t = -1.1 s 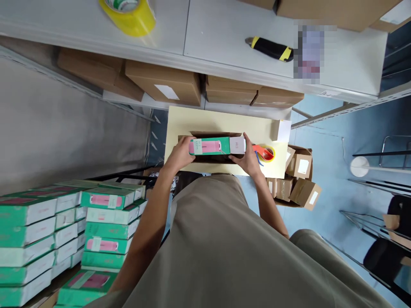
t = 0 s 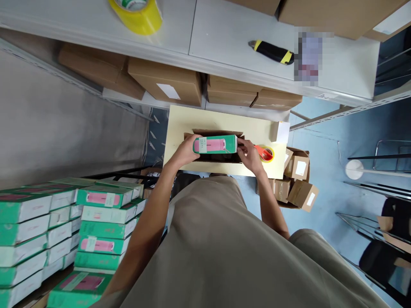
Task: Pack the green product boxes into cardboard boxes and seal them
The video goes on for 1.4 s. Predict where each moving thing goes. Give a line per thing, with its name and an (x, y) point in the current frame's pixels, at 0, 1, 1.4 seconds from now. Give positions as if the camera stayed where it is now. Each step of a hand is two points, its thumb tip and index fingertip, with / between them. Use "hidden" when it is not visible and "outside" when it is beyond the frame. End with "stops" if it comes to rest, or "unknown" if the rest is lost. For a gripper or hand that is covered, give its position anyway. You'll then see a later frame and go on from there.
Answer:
green product box with pink picture: (215, 145) (217, 147) (209, 150)
left hand: (196, 155)/(203, 139) (193, 146)/(189, 134) (180, 154)/(182, 156)
right hand: (238, 149)/(235, 139) (243, 153)/(248, 149) (238, 151)/(239, 154)

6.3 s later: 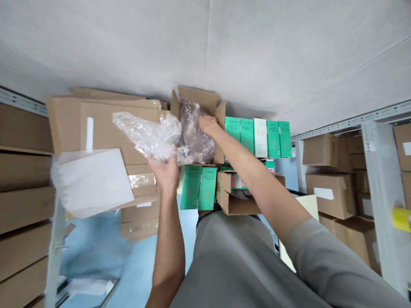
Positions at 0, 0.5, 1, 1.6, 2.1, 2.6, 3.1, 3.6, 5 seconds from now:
green product box with pink picture: (238, 181) (238, 181) (238, 181) (238, 181) (238, 181) (245, 182) (254, 189) (309, 232) (317, 249)
small cardboard shipping box: (247, 194) (247, 194) (247, 194) (247, 194) (247, 194) (249, 190) (254, 195) (312, 236) (313, 248)
clear bubble wrap: (151, 134) (162, 126) (183, 112) (196, 118) (200, 125) (203, 131) (203, 131) (203, 131) hidden
crumpled white paper: hidden (259, 181) (252, 199) (252, 199) (252, 199) (263, 196) (270, 207) (319, 255) hidden
crumpled white paper: (184, 154) (184, 154) (219, 152) (256, 185) (261, 180) (259, 179) (270, 190) (324, 240) hidden
left hand: (175, 148)/(148, 140) (186, 142)/(160, 129) (206, 151)/(194, 124) (207, 137)/(183, 113) unknown

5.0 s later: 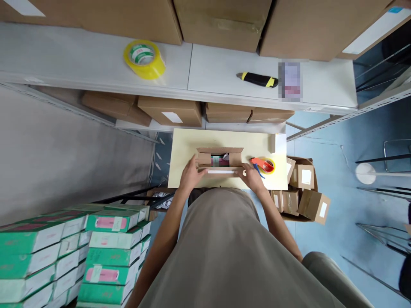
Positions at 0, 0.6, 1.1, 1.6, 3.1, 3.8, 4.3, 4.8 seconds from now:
small cardboard shipping box: (220, 163) (220, 165) (220, 165) (220, 165) (212, 167) (208, 167) (208, 167) (214, 165)
orange and blue tape dispenser: (263, 166) (263, 166) (263, 166) (262, 163) (214, 163) (215, 165) (227, 162) (225, 163)
left hand: (207, 170)/(198, 154) (201, 164)/(203, 163) (199, 164)/(201, 164) (200, 164)/(201, 163) (196, 160)/(201, 170) (194, 164)/(196, 165) (189, 164)/(190, 165) (199, 164)/(197, 163)
right hand: (237, 173)/(237, 163) (240, 163)/(238, 164) (250, 167)/(253, 164) (257, 166)/(262, 165) (213, 172)/(217, 168) (211, 174)/(220, 170) (222, 171)/(231, 167) (222, 172)/(230, 168)

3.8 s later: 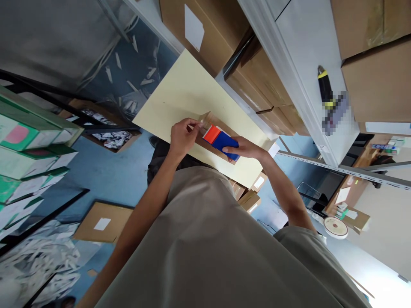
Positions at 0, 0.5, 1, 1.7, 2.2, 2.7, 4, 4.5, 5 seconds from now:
small cardboard shipping box: (215, 139) (215, 139) (218, 139) (230, 149) (233, 150) (232, 150) (229, 146) (214, 143) (217, 140)
orange and blue tape dispenser: (222, 141) (233, 145) (234, 145) (250, 158) (254, 164) hidden (246, 161) stops
left hand: (195, 122)/(195, 124) (183, 115)/(182, 118) (193, 124)/(191, 120) (201, 124)/(197, 123) (204, 125)/(200, 125) (204, 126)/(200, 126) (205, 131)/(204, 132) (185, 147)/(186, 140) (204, 155)/(202, 139)
right hand: (222, 151)/(226, 151) (232, 153)/(235, 153) (232, 155)/(234, 154) (250, 151)/(251, 152) (252, 153)/(254, 157) unknown

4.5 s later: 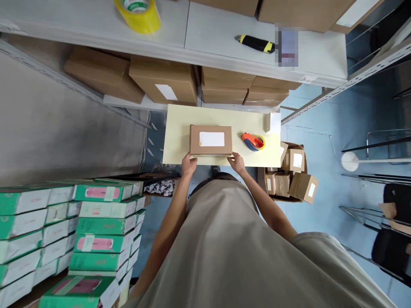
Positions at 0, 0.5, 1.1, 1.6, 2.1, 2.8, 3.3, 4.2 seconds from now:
small cardboard shipping box: (211, 141) (209, 137) (210, 131) (210, 124) stops
orange and blue tape dispenser: (253, 141) (253, 141) (252, 140) (251, 140) (249, 150) (242, 166) (242, 168) (254, 160)
left hand: (197, 158)/(196, 154) (212, 155)/(206, 146) (217, 140)/(207, 140) (239, 149)/(235, 152) (246, 160)/(243, 160) (235, 160)/(231, 160) (238, 162)/(233, 164) (217, 156)/(215, 158)
right hand: (227, 157)/(226, 153) (224, 155)/(224, 151) (249, 150)/(251, 143) (249, 146)/(249, 144) (247, 155)/(245, 157) (244, 173)/(244, 173) (246, 175)/(246, 174) (257, 166)/(263, 165)

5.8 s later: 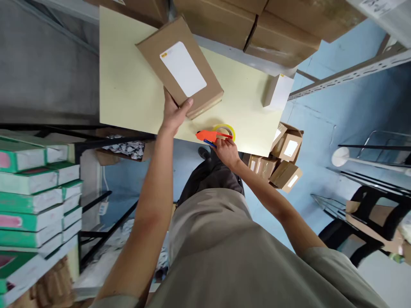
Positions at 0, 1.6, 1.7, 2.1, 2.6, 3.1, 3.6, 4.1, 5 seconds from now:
small cardboard shipping box: (182, 69) (169, 93) (170, 92) (181, 101) (175, 99) (177, 102) (164, 91) (186, 61) (182, 61)
orange and blue tape dispenser: (216, 136) hidden (178, 130) (200, 146) (184, 138) (239, 133) (213, 119) (219, 114) (229, 107)
left hand: (197, 100)/(186, 83) (206, 84)/(179, 58) (214, 91)/(196, 65) (202, 77)/(191, 64) (203, 87)/(194, 71) (202, 86)/(192, 66) (197, 109)/(199, 82) (206, 106)/(206, 94) (207, 95)/(197, 69)

